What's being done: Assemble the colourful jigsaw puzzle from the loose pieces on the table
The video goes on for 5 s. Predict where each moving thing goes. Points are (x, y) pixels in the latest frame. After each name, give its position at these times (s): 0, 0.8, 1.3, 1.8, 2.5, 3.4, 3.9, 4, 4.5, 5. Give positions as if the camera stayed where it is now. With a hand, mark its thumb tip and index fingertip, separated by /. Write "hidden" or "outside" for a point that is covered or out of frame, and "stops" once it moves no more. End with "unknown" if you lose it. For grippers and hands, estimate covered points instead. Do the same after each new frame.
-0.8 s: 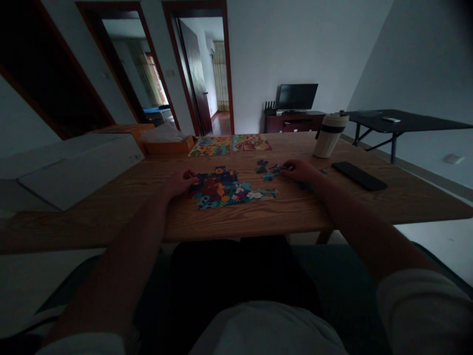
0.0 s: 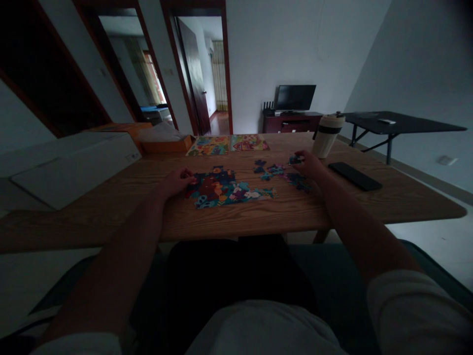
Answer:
right hand: (292, 165)/(293, 154) (289, 163)/(292, 151) (285, 165)/(292, 152) (287, 161)/(298, 152) (283, 172)/(285, 162) (304, 150)/(301, 155) (263, 184)/(265, 180) (263, 184)/(264, 179) (276, 169)/(275, 161) unknown

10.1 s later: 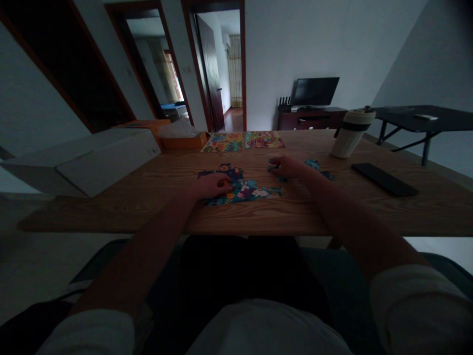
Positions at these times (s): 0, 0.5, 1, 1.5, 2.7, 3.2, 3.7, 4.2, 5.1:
dark navy edge puzzle piece: (274, 167) (275, 168) (247, 164) (200, 202) (199, 203) (258, 176) (266, 182) stops
left hand: (234, 190)/(231, 185) (216, 175)/(216, 172) (227, 166)/(228, 166) (198, 197)/(200, 199) (207, 210)/(208, 200) (257, 176)/(252, 172) (265, 183)/(266, 179) (266, 187)/(264, 187) (265, 186)/(264, 186)
right hand: (271, 173)/(270, 167) (279, 173)/(274, 165) (251, 171)/(250, 159) (244, 180)/(243, 174) (299, 139)/(298, 136) (307, 162)/(308, 163) (314, 160)/(315, 162) (325, 163)/(321, 164) (328, 175)/(326, 171)

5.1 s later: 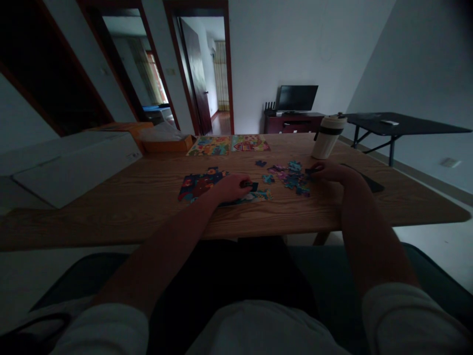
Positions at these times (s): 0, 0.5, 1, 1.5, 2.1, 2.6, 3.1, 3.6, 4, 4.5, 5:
dark navy edge puzzle piece: (252, 186) (259, 186) (262, 190) (262, 190) (262, 190) (262, 190) (262, 190) hidden hidden hidden hidden
purple and pink puzzle piece: hidden hidden (277, 170) (277, 170) (277, 170) (277, 170) (272, 183) (271, 183) (272, 165) stops
dark teal puzzle piece: hidden hidden hidden hidden hidden hidden hidden hidden (304, 192) (306, 190) (310, 202)
left hand: (252, 188)/(251, 188) (260, 188)/(262, 180) (254, 169)/(255, 165) (223, 186)/(223, 178) (221, 185)/(221, 178) (222, 185)/(221, 179) (235, 192)/(235, 181) (238, 198)/(238, 188) (236, 193)/(235, 185) (233, 189)/(234, 182) (232, 188)/(232, 182)
right hand: (310, 176)/(309, 172) (305, 167)/(301, 166) (300, 169)/(296, 169) (279, 170)/(281, 171) (282, 180)/(287, 179) (281, 178)/(283, 179) (267, 174)/(269, 182) (268, 175)/(270, 182) (274, 162)/(270, 163) (300, 192)/(295, 185) (314, 209)/(305, 205)

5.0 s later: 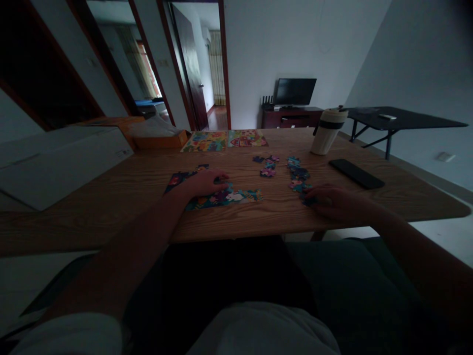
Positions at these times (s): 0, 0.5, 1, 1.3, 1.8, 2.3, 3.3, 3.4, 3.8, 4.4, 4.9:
teal and orange puzzle piece: (296, 185) (296, 185) (291, 183) (277, 178) (279, 180) (241, 187) (241, 188) (241, 188) (238, 188) (239, 188) (243, 184)
left hand: (228, 186)/(229, 180) (228, 186)/(229, 180) (228, 186)/(229, 179) (229, 186)/(230, 179) (229, 185)/(230, 179) (230, 187)/(231, 181) (227, 187)/(237, 186) (226, 188)/(236, 187) (225, 189)/(236, 190) (233, 194)/(239, 187) (229, 190)/(231, 175)
right hand: (314, 206)/(304, 203) (312, 199)/(303, 195) (289, 189)/(287, 178) (275, 182)/(276, 185) (285, 185)/(273, 182) (246, 192)/(241, 188) (248, 187)/(246, 187) (247, 187)/(246, 188) (244, 189)/(243, 189) (245, 188)/(245, 186) (248, 188)/(248, 180)

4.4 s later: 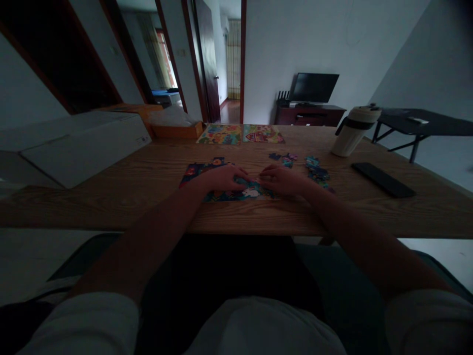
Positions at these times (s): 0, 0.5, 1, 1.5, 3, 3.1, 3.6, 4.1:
teal and orange puzzle piece: (253, 183) (257, 180) (243, 173) (290, 171) (299, 191) stops
dark puzzle piece with pale markings: (318, 174) (318, 174) (318, 174) hidden (310, 170) (308, 169) (319, 162) (349, 187)
left hand: (246, 189)/(252, 183) (243, 184)/(245, 169) (234, 179)/(235, 169) (234, 178)/(234, 171) stops
right hand: (260, 184)/(258, 182) (262, 184)/(262, 176) (250, 175)/(251, 169) (289, 173)/(288, 169) (307, 181)/(300, 161) (303, 182)/(296, 160) (313, 170)/(314, 152) (337, 190)/(341, 188)

